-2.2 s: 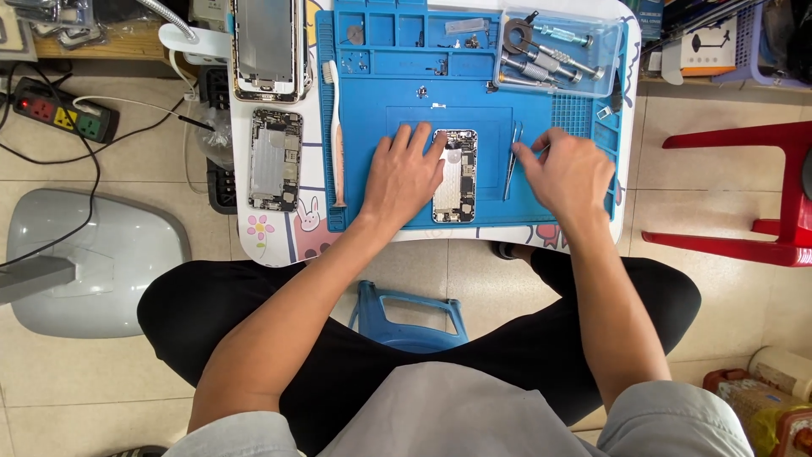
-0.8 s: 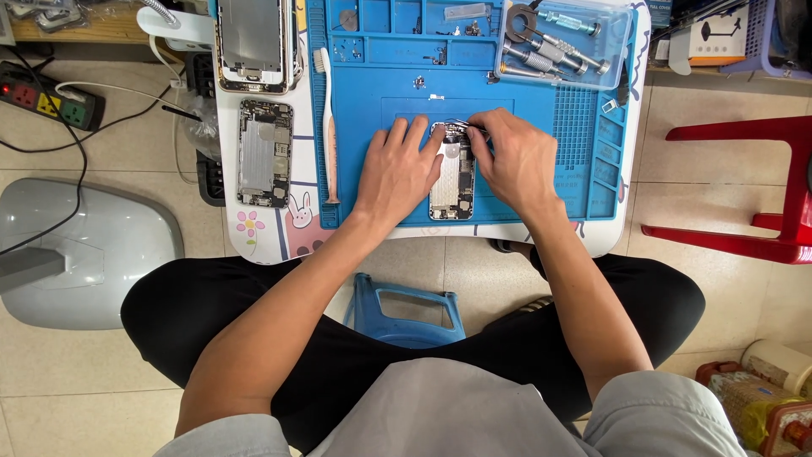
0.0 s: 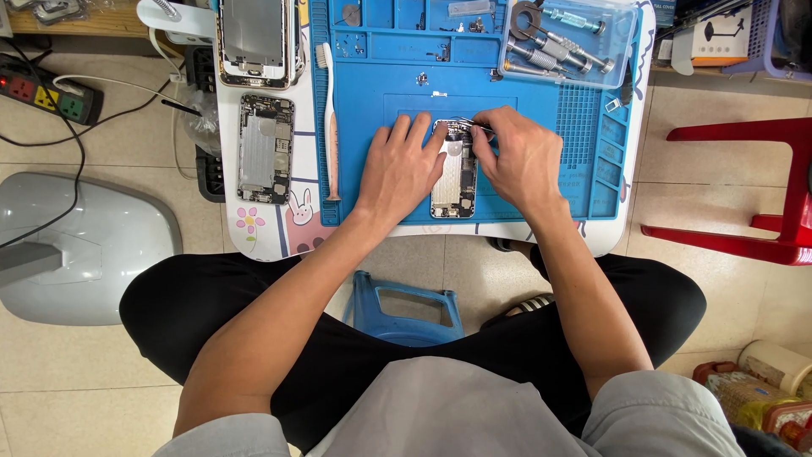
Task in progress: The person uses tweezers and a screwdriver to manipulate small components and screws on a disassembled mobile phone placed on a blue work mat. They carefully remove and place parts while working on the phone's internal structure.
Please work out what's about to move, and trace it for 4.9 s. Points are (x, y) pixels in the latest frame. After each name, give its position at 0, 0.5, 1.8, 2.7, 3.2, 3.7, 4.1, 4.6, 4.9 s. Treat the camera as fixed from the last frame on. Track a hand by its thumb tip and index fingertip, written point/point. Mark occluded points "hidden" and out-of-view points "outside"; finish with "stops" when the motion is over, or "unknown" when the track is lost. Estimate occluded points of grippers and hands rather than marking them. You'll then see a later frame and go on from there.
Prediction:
curved metal tweezers: (477, 124) (478, 125) (496, 86) (525, 89) (445, 108) stops
left hand: (443, 154)/(444, 127) (442, 153)/(443, 127) (440, 149)/(439, 122) (400, 123)/(405, 99) stops
right hand: (477, 124)/(476, 124) (477, 125)/(476, 123) (505, 106)/(479, 99) (509, 87)/(505, 75) (433, 107)/(429, 99) stops

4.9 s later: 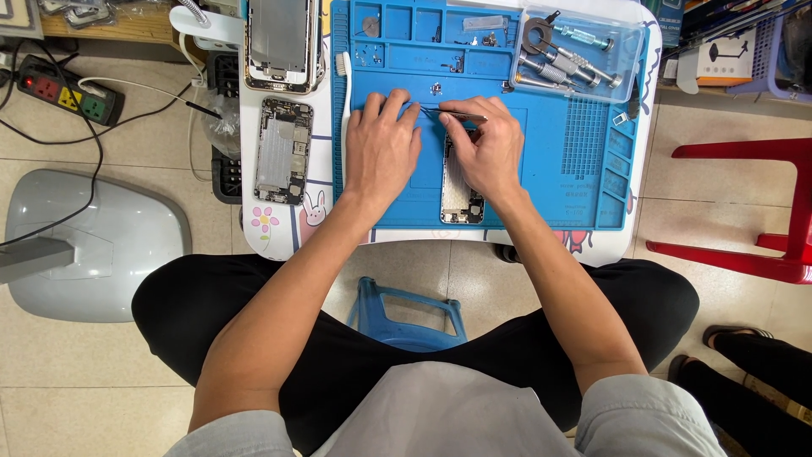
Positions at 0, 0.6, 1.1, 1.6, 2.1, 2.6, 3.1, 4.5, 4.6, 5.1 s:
curved metal tweezers: (454, 113) (454, 114) (504, 116) (505, 143) (504, 143) (504, 142) (506, 142) (481, 123) stops
left hand: (414, 129)/(415, 111) (414, 129)/(414, 107) (427, 134)/(426, 109) (458, 168)/(454, 136) stops
right hand: (445, 112)/(439, 106) (445, 113)/(439, 108) (492, 112)/(484, 106) (496, 137)/(489, 133) (494, 138)/(487, 134) (493, 137)/(488, 133) (496, 137)/(490, 133) (467, 119)/(465, 115) (471, 118)/(466, 116) (476, 116)/(470, 113)

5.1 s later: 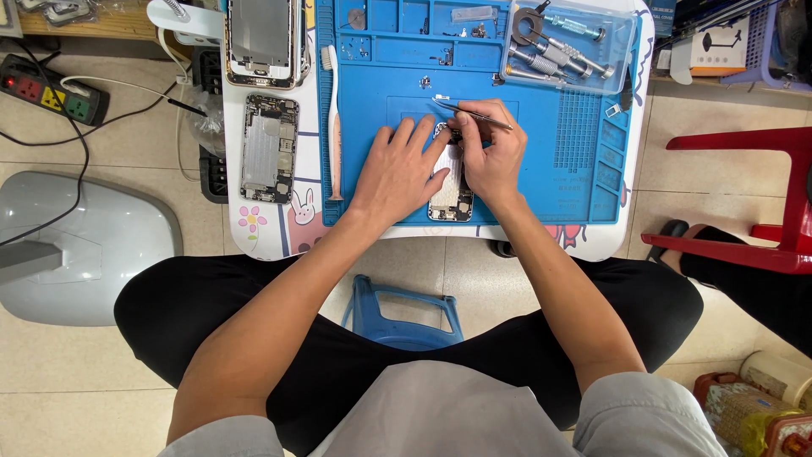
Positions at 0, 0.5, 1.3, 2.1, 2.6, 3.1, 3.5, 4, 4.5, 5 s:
curved metal tweezers: (475, 114) (481, 113) (505, 122) (500, 127) (497, 130) (497, 129) (499, 131) (494, 145) stops
right hand: (466, 111)/(459, 108) (471, 109)/(465, 103) (497, 118)/(493, 116) (484, 124)/(477, 123) (482, 126)/(475, 125) (482, 126)/(475, 126) (484, 125)/(477, 125) (479, 135)/(473, 133) stops

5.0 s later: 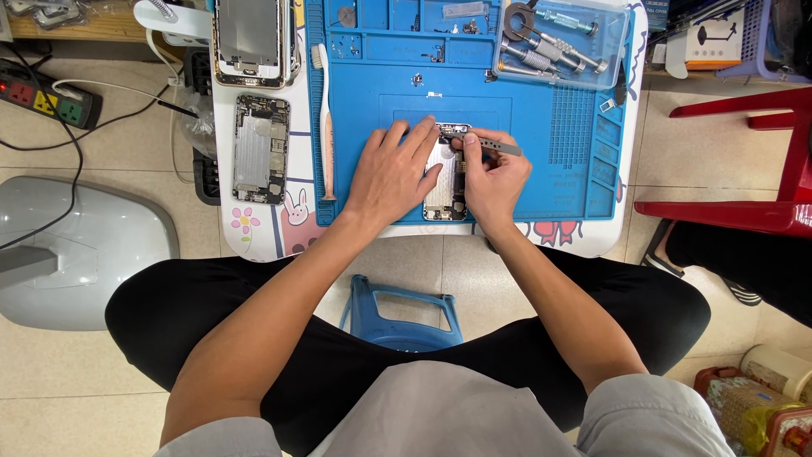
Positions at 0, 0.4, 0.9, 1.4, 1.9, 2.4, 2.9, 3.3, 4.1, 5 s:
curved metal tweezers: (486, 143) (487, 143) (499, 141) (494, 128) (491, 128) (491, 128) (490, 128) (489, 128) (473, 157) (472, 157)
right hand: (469, 134)/(464, 132) (468, 133)/(464, 132) (483, 131)/(479, 130) (484, 122)/(483, 119) (481, 123)/(480, 120) (482, 122)/(480, 119) (482, 122)/(481, 119) (482, 123)/(480, 120) (460, 145)/(454, 143) (459, 145)/(453, 144)

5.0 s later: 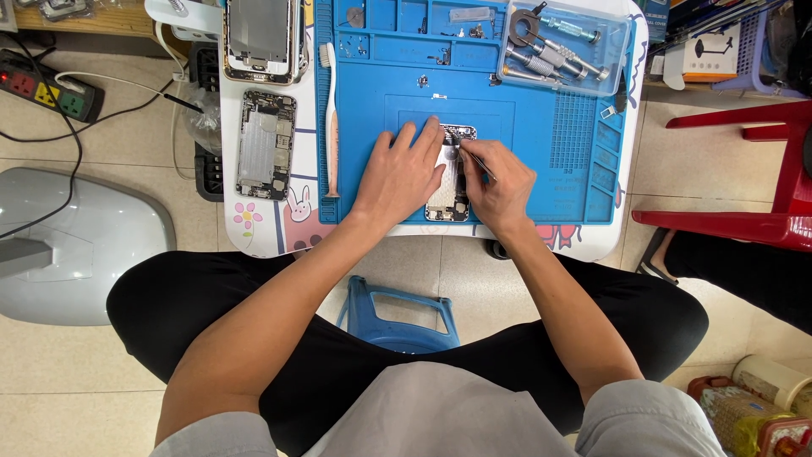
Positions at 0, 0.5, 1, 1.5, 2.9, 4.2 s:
curved metal tweezers: (476, 159) (478, 159) (513, 151) (491, 175) stops
thick gray precision screwdriver: (554, 60) (554, 60) (554, 60) (554, 60) (524, 111) (485, 131)
right hand: (463, 147)/(458, 145) (462, 148)/(461, 144) (505, 142)/(499, 136) (511, 155)/(498, 143) (513, 118)/(513, 107) (466, 131)/(469, 124)

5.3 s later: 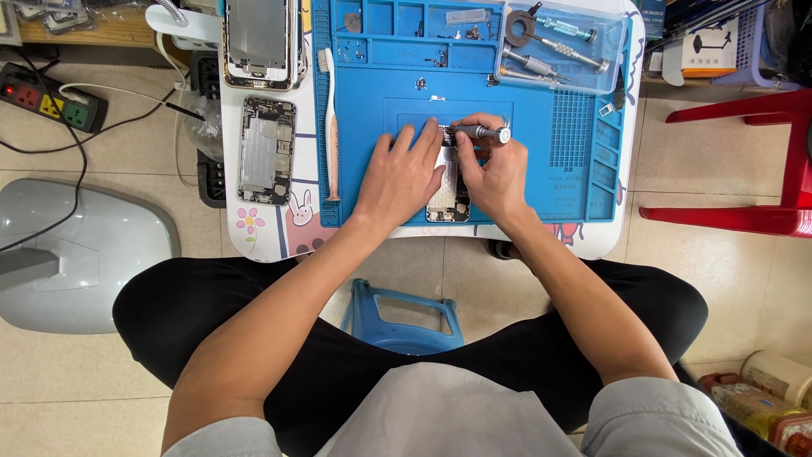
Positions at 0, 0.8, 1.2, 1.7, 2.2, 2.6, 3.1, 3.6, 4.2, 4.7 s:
thick gray precision screwdriver: (481, 132) (474, 118) (467, 113) (470, 111) (479, 106) (470, 114) (466, 121) (470, 128) (466, 112) (460, 107)
right hand: (462, 134)/(465, 124) (456, 126)/(462, 116) (450, 119)/(454, 111) (447, 117)/(476, 72) (472, 102)/(469, 98) (449, 104)/(467, 112) (454, 108)/(473, 120) (458, 127)/(467, 123) (455, 108)/(466, 109) (451, 99)/(455, 102)

